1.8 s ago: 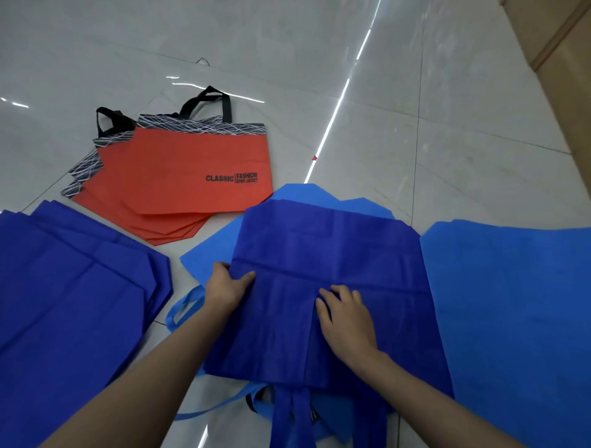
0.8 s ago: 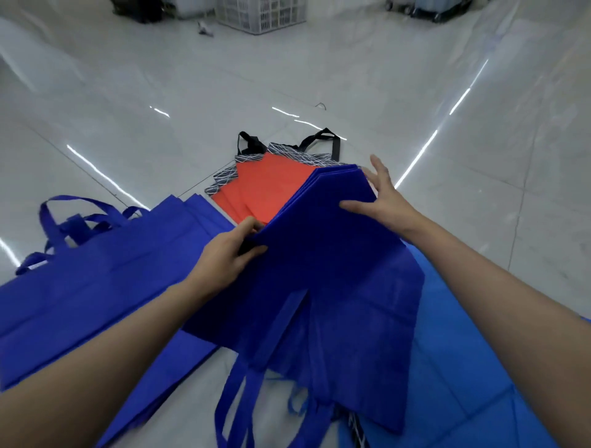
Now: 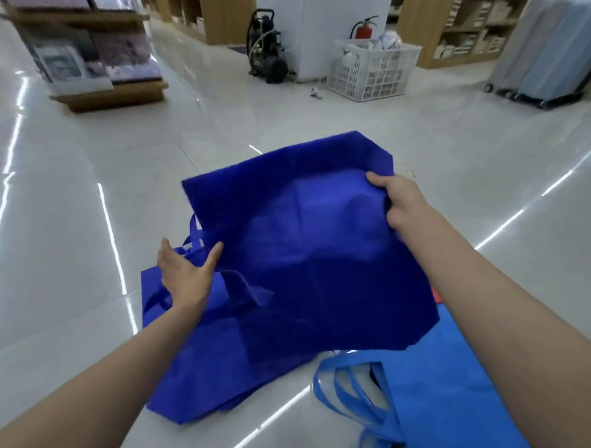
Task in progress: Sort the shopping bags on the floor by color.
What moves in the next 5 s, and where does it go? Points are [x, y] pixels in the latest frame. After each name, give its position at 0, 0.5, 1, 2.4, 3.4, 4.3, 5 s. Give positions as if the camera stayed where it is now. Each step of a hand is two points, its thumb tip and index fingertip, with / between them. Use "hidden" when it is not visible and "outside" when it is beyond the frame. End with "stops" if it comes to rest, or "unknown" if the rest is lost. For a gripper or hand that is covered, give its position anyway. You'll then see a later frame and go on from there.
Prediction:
dark blue shopping bag: [314, 249] [216, 311] [238, 313] [307, 302] stops
light blue shopping bag: [448, 383] [448, 383] [448, 383] [455, 406] outside outside outside
left hand: [220, 243]/[166, 238] [234, 338]/[206, 316] [191, 319]/[146, 320] [387, 323]/[368, 319] [435, 362]/[437, 344] [549, 387]/[527, 356] outside
right hand: [360, 177]/[359, 172] [290, 331]/[297, 334] [319, 294]/[340, 283] [518, 382]/[558, 388] outside outside outside

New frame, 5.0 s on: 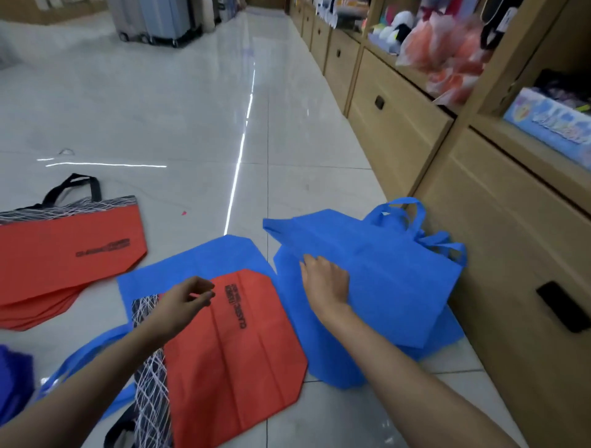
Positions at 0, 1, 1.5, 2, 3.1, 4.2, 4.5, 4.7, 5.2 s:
light blue shopping bag: [379, 268] [336, 294] [336, 294] [336, 294] [336, 294] hidden hidden hidden hidden
orange shopping bag with patterned trim: [226, 356] [195, 366] [158, 307] [128, 256] [66, 264] stops
light blue shopping bag: [194, 268] [194, 268] [194, 268] [194, 268] [209, 340] [291, 287] [335, 287] [333, 289] hidden
stack of light blue shopping bags: [346, 356] [346, 356] [346, 356] [346, 356] [346, 356] [346, 356] [346, 356] [349, 284] [330, 257]
left hand: [211, 296]/[213, 292] [167, 362]/[127, 340] [101, 282]/[70, 277] outside [147, 314]/[137, 322] [221, 277]/[213, 266] [269, 285]/[260, 272] [277, 265]/[261, 252] [277, 257]/[257, 247]
right hand: [304, 272]/[311, 270] [248, 321]/[263, 301] [184, 245]/[168, 230] [177, 213]/[170, 220] [224, 313]/[229, 291] [356, 251]/[355, 261] [413, 287]/[419, 299] [429, 319]/[450, 354] [397, 298]/[411, 292]

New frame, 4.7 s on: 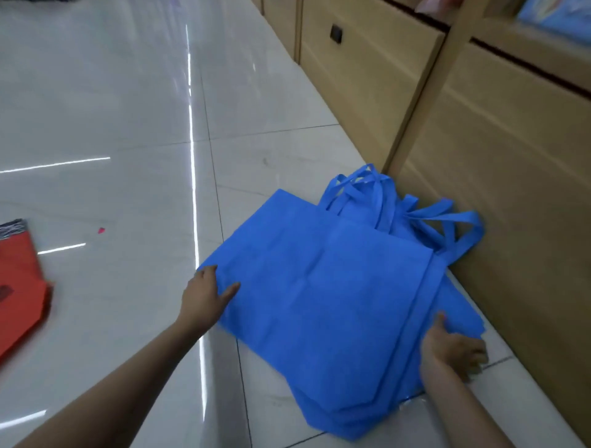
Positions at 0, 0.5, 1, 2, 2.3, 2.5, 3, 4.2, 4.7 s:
stack of light blue shopping bags: [342, 309] [300, 262] [212, 335] [212, 405] [217, 404] [228, 400] [232, 384] [184, 429] [214, 394]
left hand: [237, 284]/[213, 268] [238, 269]/[210, 259] [126, 361]/[105, 353] [133, 363]/[112, 363] [137, 355]/[101, 354] [154, 352]/[131, 332] [171, 317]/[153, 330] [137, 351]/[116, 370] [149, 354]/[119, 376]
right hand: [444, 312]/[474, 347] [401, 292]/[416, 280] [335, 308]/[332, 294] [332, 348]/[337, 338] [327, 348]/[348, 346] [339, 342]/[360, 341] [351, 331]/[355, 324] [336, 340]/[344, 330] [334, 331]/[354, 326]

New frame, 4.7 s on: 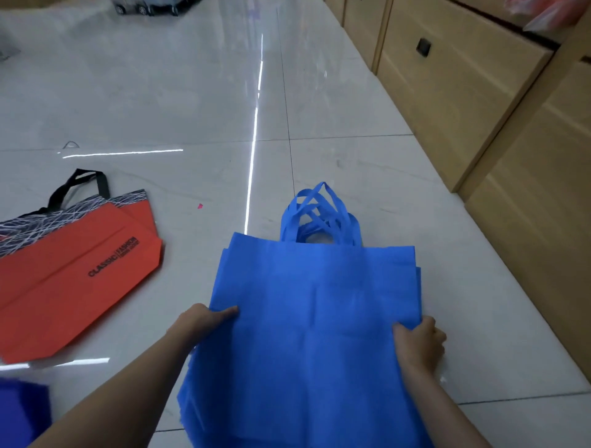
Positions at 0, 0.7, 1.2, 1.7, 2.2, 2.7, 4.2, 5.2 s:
stack of light blue shopping bags: [312, 337] [313, 267] [296, 344] [297, 343] [297, 339] [302, 348] [317, 273] [316, 213]
left hand: [239, 308]/[212, 322] [227, 253]/[215, 250] [223, 323]/[201, 310] [223, 315]/[194, 308] [217, 308]/[191, 305] [215, 320]/[206, 316] [244, 277]/[234, 264] [201, 270]/[195, 260]
right hand: [396, 325]/[416, 325] [404, 253]/[411, 252] [372, 310]/[384, 298] [294, 313]/[272, 278] [249, 267]/[243, 246] [262, 263]/[261, 243] [293, 353]/[290, 308] [285, 260]/[279, 239]

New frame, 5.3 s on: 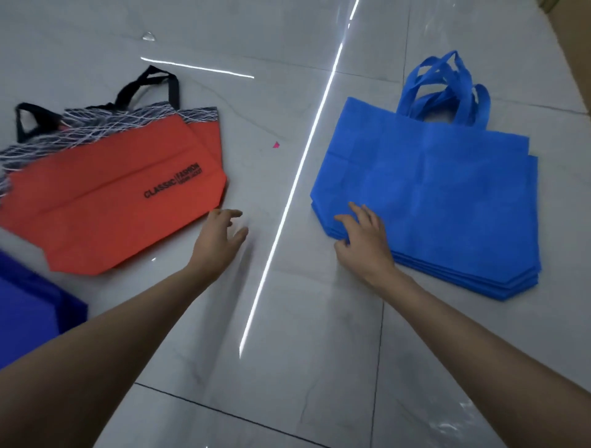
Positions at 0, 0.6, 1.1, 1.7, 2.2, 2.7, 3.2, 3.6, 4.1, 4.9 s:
stack of orange shopping bags: [115, 187] [107, 184] [107, 191] [142, 221] [234, 285] [281, 334] [287, 316] [288, 326] [283, 341] [259, 318]
left hand: [244, 227]/[241, 212] [48, 196]/outside [56, 201]/[22, 210] [90, 222]/[67, 217] [164, 268]/[146, 245] [218, 292]/[187, 268] [211, 264]/[181, 265] [208, 268]/[182, 255] [203, 269]/[173, 286] [174, 282]/[156, 294]
right hand: [343, 236]/[337, 210] [193, 155]/[229, 144] [171, 156]/[202, 148] [229, 187]/[229, 170] [331, 264]/[338, 239] [380, 264]/[384, 254] [284, 215]/[298, 178] [255, 243]/[258, 209] [358, 262]/[382, 262] [338, 298]/[341, 278]

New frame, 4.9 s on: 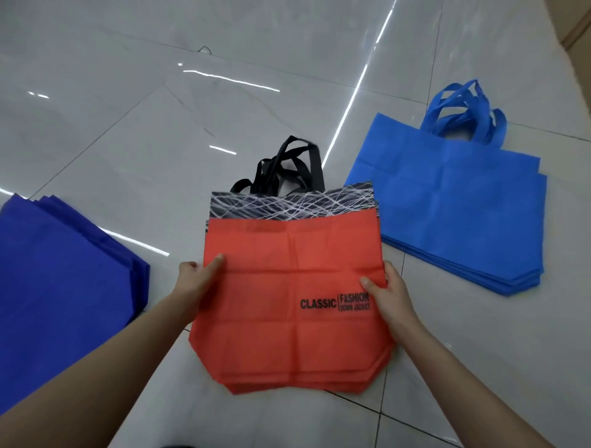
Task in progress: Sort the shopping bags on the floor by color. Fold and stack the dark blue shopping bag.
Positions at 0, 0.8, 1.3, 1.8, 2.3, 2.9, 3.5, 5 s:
dark blue shopping bag: [54, 286] [54, 286] [54, 286] outside [64, 346] [229, 303] [334, 334] [334, 316]
stack of orange shopping bags: [294, 286] [261, 178] [256, 176] stops
left hand: [224, 252]/[204, 263] [208, 232]/[199, 214] [41, 313]/[28, 305] outside outside [196, 389]/[186, 329] [286, 386]/[288, 375] [239, 334]/[231, 309]
right hand: [361, 278]/[364, 261] [304, 187]/[317, 167] [127, 266]/[145, 251] [102, 259]/[134, 245] [187, 266]/[196, 262] [344, 280]/[338, 292] [389, 394]/[400, 330] [416, 315]/[436, 299]

